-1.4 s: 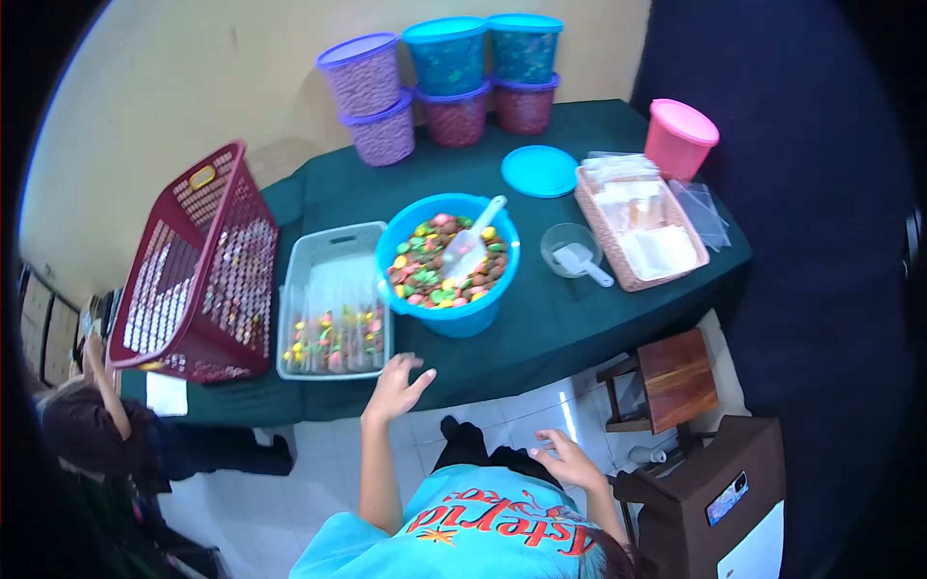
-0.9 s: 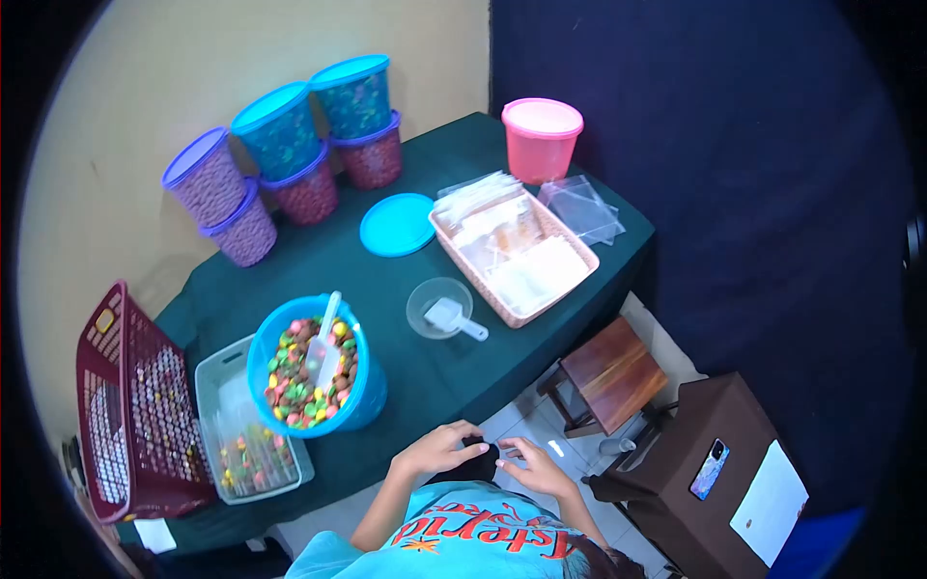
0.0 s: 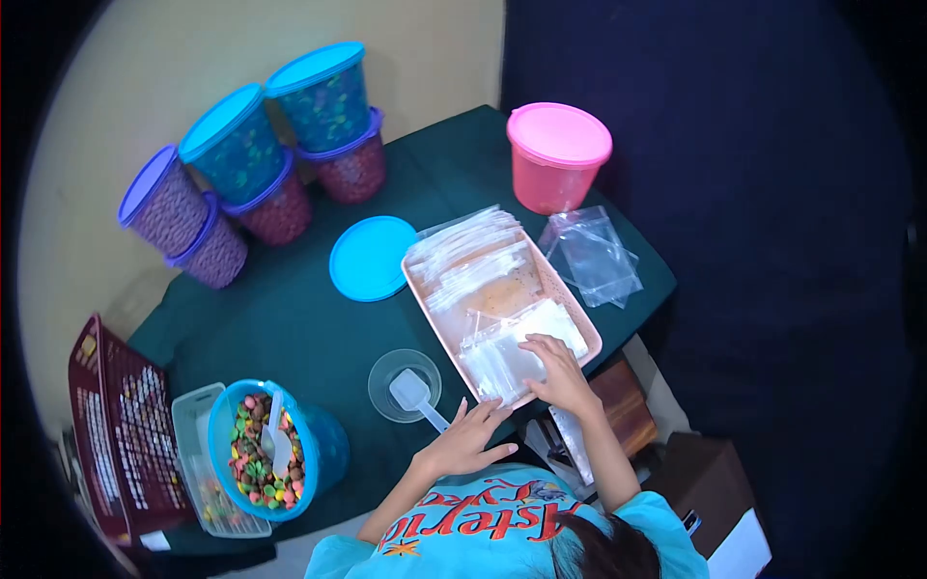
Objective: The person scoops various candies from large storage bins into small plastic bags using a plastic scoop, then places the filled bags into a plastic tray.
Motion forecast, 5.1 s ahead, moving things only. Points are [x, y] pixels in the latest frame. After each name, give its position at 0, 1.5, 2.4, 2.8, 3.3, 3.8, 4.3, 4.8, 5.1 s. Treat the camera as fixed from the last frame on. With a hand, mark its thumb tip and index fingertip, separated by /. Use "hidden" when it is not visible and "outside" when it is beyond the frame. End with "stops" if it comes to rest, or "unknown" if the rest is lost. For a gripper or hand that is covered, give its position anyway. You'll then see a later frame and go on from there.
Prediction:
clear plastic zip bag: hidden outside outside [245, 565] [214, 519] [202, 508] [208, 507] [212, 503] [208, 493]
left hand: [513, 450]/[509, 411] outside/[327, 550] outside outside/[236, 547] [239, 565]/[219, 544] [205, 536]/[199, 528] [197, 510]/[194, 505] [193, 505]/[194, 500] [193, 501]/[191, 497]
right hand: [530, 379]/[528, 346] [361, 575]/[313, 553] outside [250, 555]/[239, 555] [215, 501]/[207, 499] [213, 500]/[211, 495] [238, 526]/[242, 523] [243, 523]/[249, 520] [239, 511]/[246, 509]

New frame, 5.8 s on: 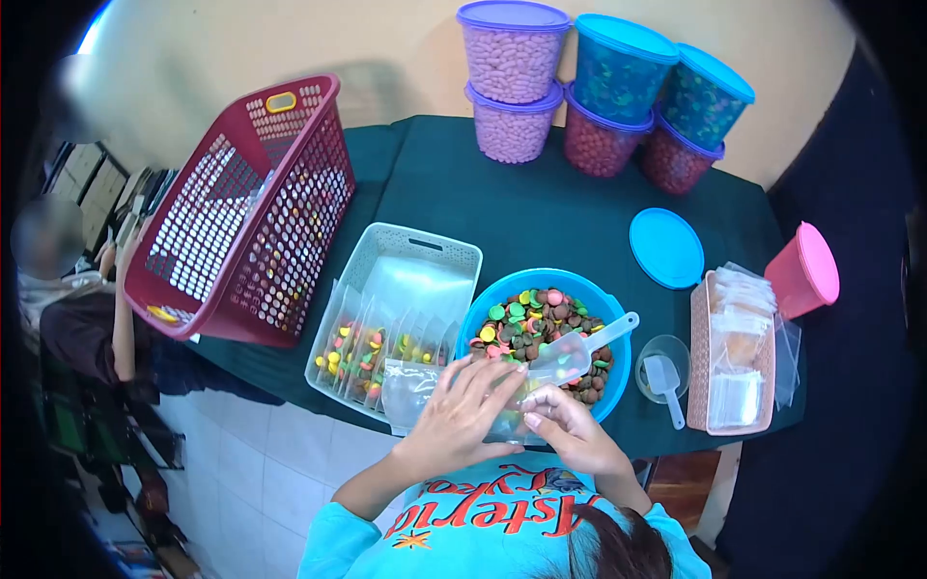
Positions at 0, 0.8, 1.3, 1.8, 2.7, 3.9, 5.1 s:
clear plastic zip bag: [456, 401] [477, 435] [481, 429] [467, 426] [483, 404] [398, 388] [406, 406]
large translucent plastic scoop: [577, 350] [596, 315] [549, 328] [546, 349] [531, 401] [586, 351] [527, 369]
left hand: [515, 448]/[526, 371] [502, 475]/[462, 403] [503, 466]/[475, 393] [489, 469]/[454, 393] [493, 451]/[491, 364] [339, 345]/[424, 330] [350, 366]/[425, 345]
right hand: [527, 419]/[523, 409] [607, 331]/[595, 292] [565, 339]/[547, 302] [561, 378]/[538, 330] [569, 407]/[555, 372] [601, 364]/[583, 327] [539, 387]/[524, 344]

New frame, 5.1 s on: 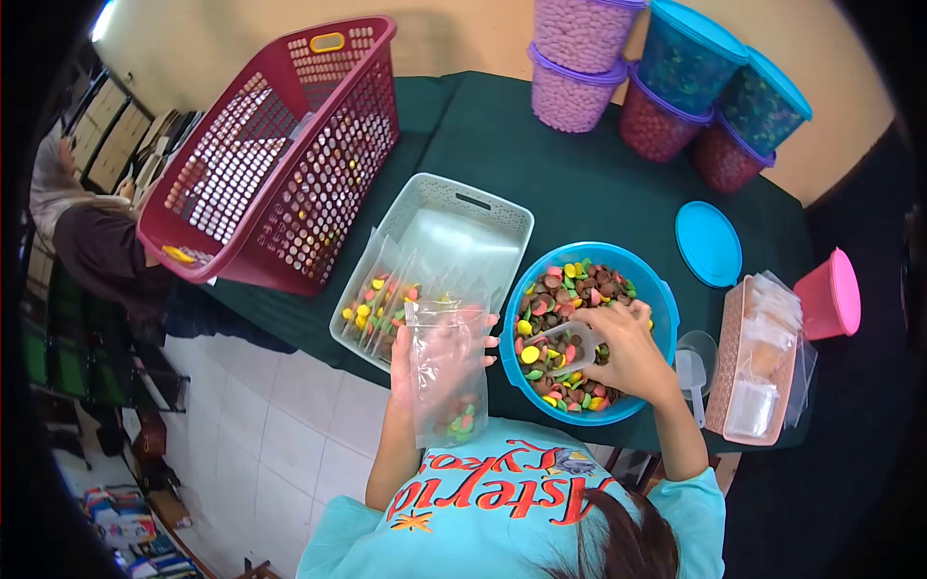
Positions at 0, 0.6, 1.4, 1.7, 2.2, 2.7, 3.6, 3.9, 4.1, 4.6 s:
clear plastic zip bag: [448, 373] [503, 342] [518, 357] [483, 340] [495, 359] [500, 398] [540, 416] [551, 409] [548, 396] [551, 389]
large translucent plastic scoop: [571, 346] [618, 336] [607, 354] [618, 342] [596, 339] stops
left hand: [392, 323]/[474, 308] [507, 398]/[512, 299] [523, 410]/[533, 315] [497, 400]/[484, 289] [515, 386]/[449, 295] [466, 364]/[472, 359] [556, 374]/[560, 370] [556, 357]/[572, 361] [542, 334]/[572, 330] [536, 347]/[562, 327]
right hand: [585, 367]/[578, 320] [622, 379]/[645, 316] [617, 401]/[631, 332] [623, 386]/[636, 326] [560, 341]/[547, 345] [538, 360]/[528, 359] [574, 389]/[569, 383] [593, 385]/[596, 367] [600, 376]/[601, 348] [580, 368]/[611, 332]

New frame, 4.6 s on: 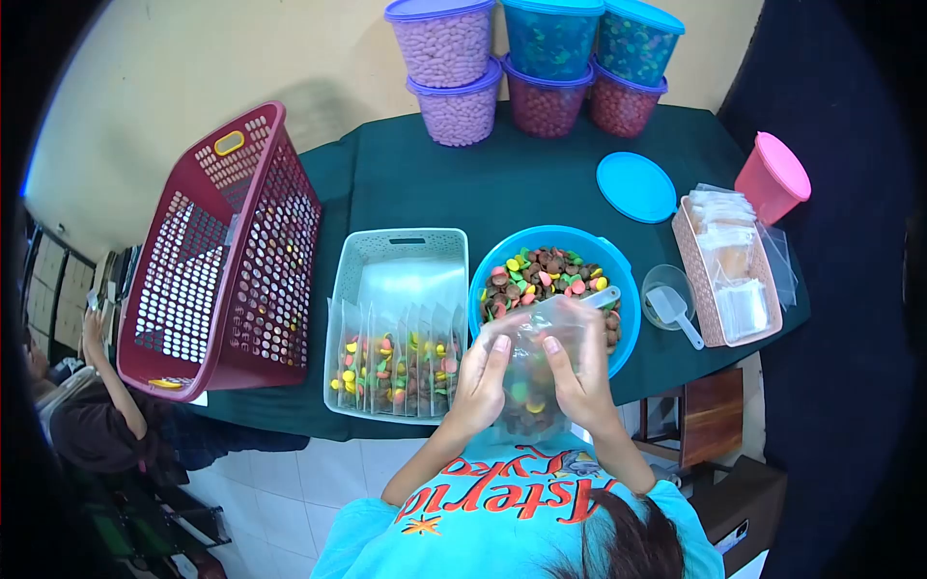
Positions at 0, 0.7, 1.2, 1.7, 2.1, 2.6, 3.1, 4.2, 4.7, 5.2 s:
clear plastic zip bag: [532, 371] [521, 396] [521, 390] [499, 383] [458, 373] [458, 365] [430, 351] [437, 367] [445, 373] [445, 369]
large translucent plastic scoop: [568, 311] [568, 311] [568, 311] [558, 316] [568, 313] [548, 313] [542, 325] [567, 271] [589, 343] [569, 333]
left hand: [501, 339]/[518, 313] [479, 356]/[495, 331] [461, 375]/[527, 324] [446, 359]/[505, 326] [384, 322]/[455, 307] [401, 309]/[468, 302] [405, 352]/[420, 307] [447, 376]/[423, 315] [375, 325]/[448, 303] [386, 314]/[462, 307]
right hand: [548, 341]/[563, 299] [522, 351]/[518, 336] [537, 360]/[538, 353] [580, 329]/[576, 278] [575, 336]/[583, 294] [553, 338]/[570, 291] [551, 351]/[552, 312] [593, 304]/[599, 252] [606, 368]/[604, 324] [577, 364]/[584, 322]

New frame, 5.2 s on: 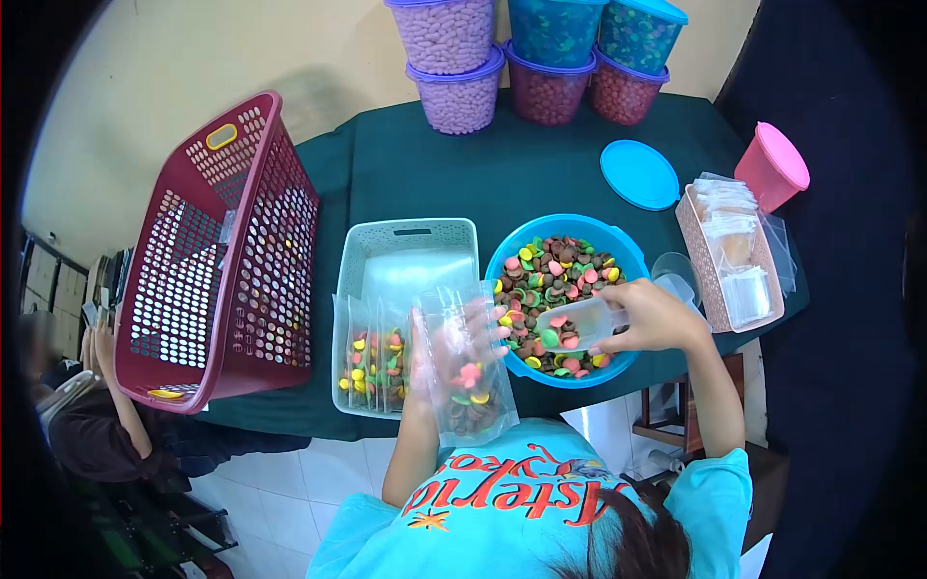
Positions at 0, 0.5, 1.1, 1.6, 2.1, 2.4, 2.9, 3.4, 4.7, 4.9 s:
clear plastic zip bag: [465, 365] [514, 365] [510, 380] [534, 373] [531, 369] [524, 358] [560, 348] [554, 354] [533, 390] [540, 383]
large translucent plastic scoop: [588, 323] [593, 238] [557, 240] [570, 270] [589, 268] [607, 268] [590, 302] stops
left hand: [400, 310]/[481, 300] [482, 284]/[563, 317] [459, 326]/[544, 321] [488, 313]/[556, 305] [486, 297]/[568, 320] [468, 292]/[565, 302] [509, 300]/[564, 275] [504, 328]/[508, 324] [521, 366]/[526, 349] [535, 367]/[543, 349]
right hand: [600, 354]/[603, 312] [619, 271]/[598, 210] [599, 276]/[563, 236] [614, 286]/[573, 242] [628, 301]/[601, 233] [624, 305]/[626, 249] [588, 311]/[579, 314] [583, 313]/[582, 304] [526, 362]/[530, 342] [534, 359]/[538, 338]

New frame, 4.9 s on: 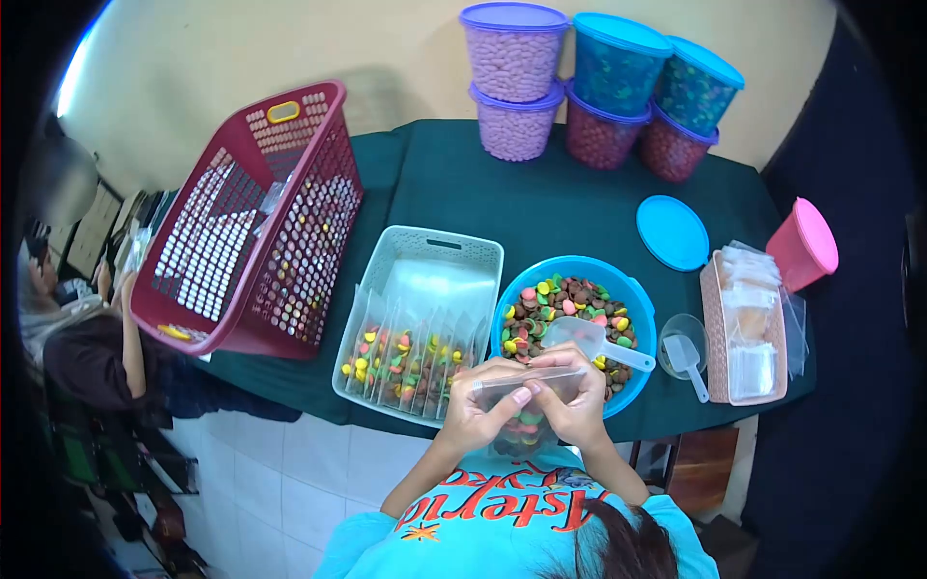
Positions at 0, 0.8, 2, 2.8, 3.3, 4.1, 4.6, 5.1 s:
clear plastic zip bag: [524, 407] [522, 430] [494, 275] [460, 258] [456, 245] [480, 298] [474, 308] [467, 316]
left hand: [523, 391]/[534, 377] [497, 420]/[498, 413] [318, 373]/[317, 358] [365, 381]/[371, 356] [407, 421]/[424, 393] [435, 423]/[451, 387] [439, 427]/[454, 388] [437, 444]/[449, 414]
right hand: [525, 384]/[533, 365] [556, 415]/[561, 408] [516, 314]/[528, 314] [475, 264]/[482, 262] [469, 250]/[481, 249] [480, 283]/[487, 278] [485, 287]/[497, 274] [436, 424]/[452, 398]

